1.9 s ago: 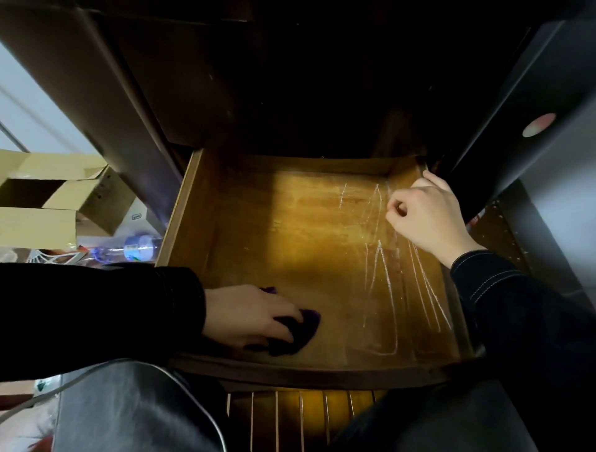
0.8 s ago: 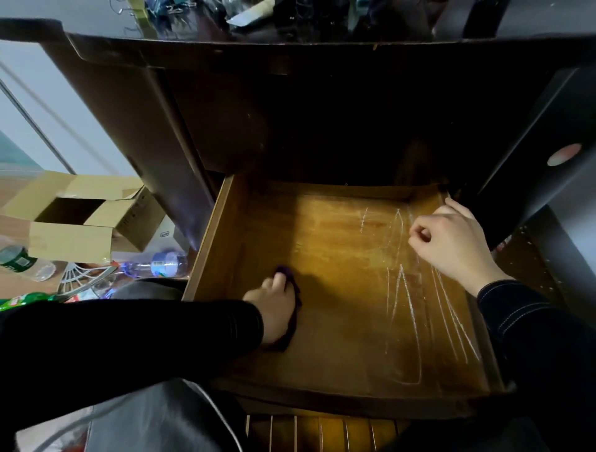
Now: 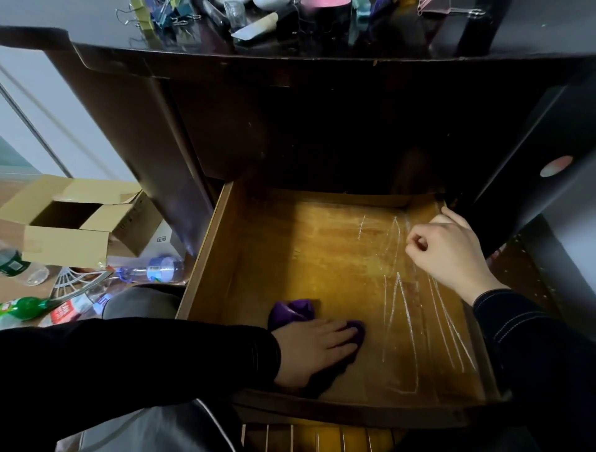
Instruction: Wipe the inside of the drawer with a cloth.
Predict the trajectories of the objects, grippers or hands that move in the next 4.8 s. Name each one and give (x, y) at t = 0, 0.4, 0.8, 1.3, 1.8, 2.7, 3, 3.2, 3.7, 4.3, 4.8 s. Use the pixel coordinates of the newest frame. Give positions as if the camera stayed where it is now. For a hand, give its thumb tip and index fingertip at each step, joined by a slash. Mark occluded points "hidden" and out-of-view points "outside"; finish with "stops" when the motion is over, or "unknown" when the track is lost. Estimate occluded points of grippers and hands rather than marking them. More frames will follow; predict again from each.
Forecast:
purple cloth: (315, 339) (307, 289) (324, 264) (338, 285) (332, 281) (324, 229) (340, 242) (340, 257) (349, 259) (347, 231) (344, 224)
left hand: (310, 371)/(353, 339) (332, 323)/(340, 280) (330, 273)/(346, 245) (339, 304)/(369, 284) (341, 302)/(369, 280) (337, 239)/(356, 213) (349, 259)/(376, 236) (348, 274)/(374, 252) (356, 280)/(387, 259) (368, 247)/(377, 220) (367, 232)/(382, 207)

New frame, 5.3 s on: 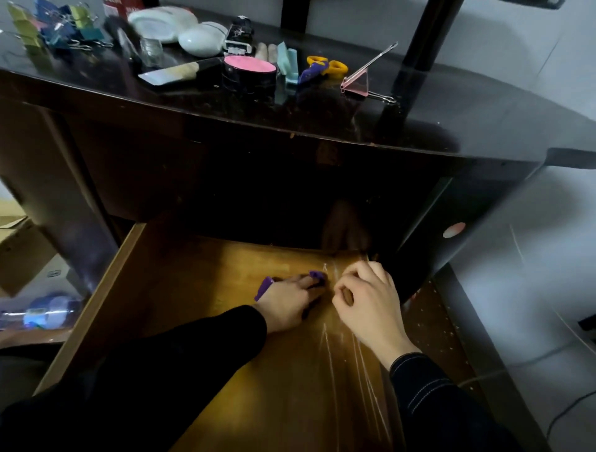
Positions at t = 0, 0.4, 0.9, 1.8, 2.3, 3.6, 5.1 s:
purple cloth: (289, 291) (294, 315) (302, 277) (301, 313) (300, 274) (303, 316) (307, 349)
left hand: (306, 302)/(327, 280) (309, 338)/(336, 314) (321, 293)/(336, 267) (307, 336)/(331, 318) (320, 293)/(333, 268) (320, 334)/(339, 315) (318, 372)/(337, 354)
right hand: (338, 292)/(341, 296) (345, 288)/(354, 264) (346, 285)/(355, 262) (346, 286)/(353, 267) (347, 288)/(352, 270) (348, 285)/(354, 272) (349, 285)/(354, 276)

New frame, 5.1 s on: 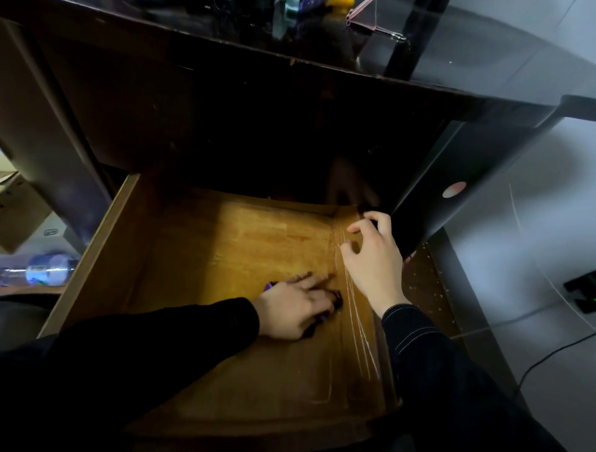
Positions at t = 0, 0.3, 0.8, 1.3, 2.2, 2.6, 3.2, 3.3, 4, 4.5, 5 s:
purple cloth: (304, 302) (296, 307) (292, 300) (287, 303) (288, 305) (297, 316) (296, 313) (297, 296) (276, 306) (269, 331) (279, 360)
left hand: (313, 322)/(332, 307) (308, 342)/(332, 329) (336, 303)/(330, 276) (337, 304)/(337, 295) (336, 302)/(335, 299) (335, 301)/(332, 300) (334, 304)/(332, 305) (332, 276)/(331, 277) (312, 335)/(323, 317) (290, 382)/(315, 370) (306, 389)/(332, 380)

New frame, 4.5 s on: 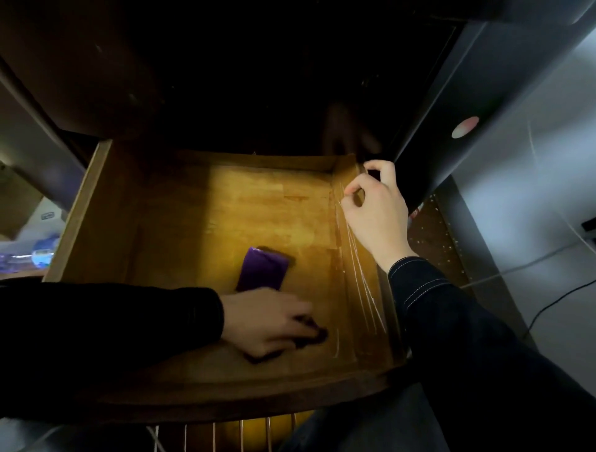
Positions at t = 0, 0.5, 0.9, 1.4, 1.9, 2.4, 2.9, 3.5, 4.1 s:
purple cloth: (272, 294) (285, 322) (291, 320) (292, 314) (292, 236) (294, 350) (221, 249) (179, 282) (121, 354)
left hand: (297, 342)/(322, 329) (314, 348)/(339, 337) (327, 346)/(347, 339) (340, 341)/(351, 326) (309, 230)/(314, 200) (286, 352)/(288, 334) (214, 263)/(232, 244) (100, 221)/(94, 208) (125, 209)/(119, 190)
right hand: (346, 196)/(348, 198) (348, 197)/(350, 199) (347, 197)/(349, 199) (346, 198)/(348, 199) (347, 196)/(350, 198) (347, 197)/(349, 199) (272, 179)/(266, 178) (172, 279)/(166, 254) (125, 367)/(102, 347)

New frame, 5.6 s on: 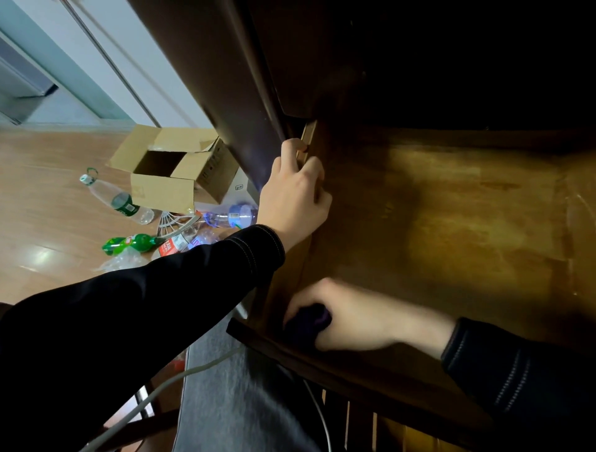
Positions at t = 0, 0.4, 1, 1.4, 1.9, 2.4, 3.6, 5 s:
purple cloth: (307, 326) (315, 328) (321, 328) (322, 329) (343, 338) (321, 330) (358, 344) (392, 352)
right hand: (315, 339)/(281, 323) (323, 341)/(281, 324) (333, 345)/(299, 325) (333, 343)/(296, 326) (362, 348)/(313, 339) (337, 340)/(301, 324) (361, 349)/(331, 341) (408, 365)/(364, 354)

